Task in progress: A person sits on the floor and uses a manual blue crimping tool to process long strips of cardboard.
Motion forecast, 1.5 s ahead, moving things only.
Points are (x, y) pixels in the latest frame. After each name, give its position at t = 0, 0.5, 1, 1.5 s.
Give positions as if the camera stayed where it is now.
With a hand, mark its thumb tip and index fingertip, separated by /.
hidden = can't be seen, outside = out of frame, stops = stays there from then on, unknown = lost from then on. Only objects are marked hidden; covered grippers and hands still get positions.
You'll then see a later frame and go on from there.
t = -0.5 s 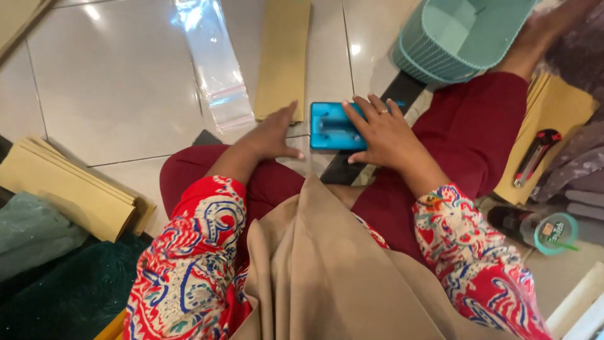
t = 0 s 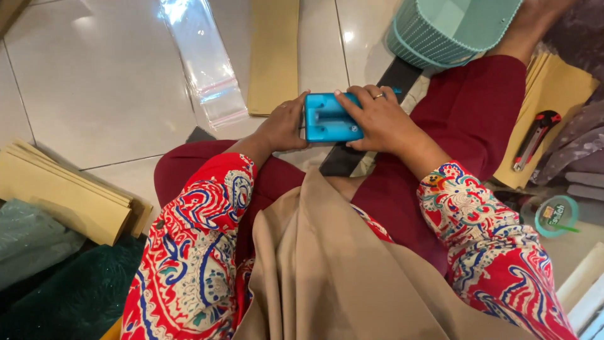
blue plastic crimping tool top: (340, 117) (341, 116) (349, 101) (351, 100)
left hand: (310, 145)/(308, 90) (310, 145)/(309, 90) (295, 112)/(281, 79) (333, 118)/(326, 75)
right hand: (350, 145)/(336, 91) (350, 146)/(335, 90) (356, 128)/(342, 74) (355, 126)/(346, 64)

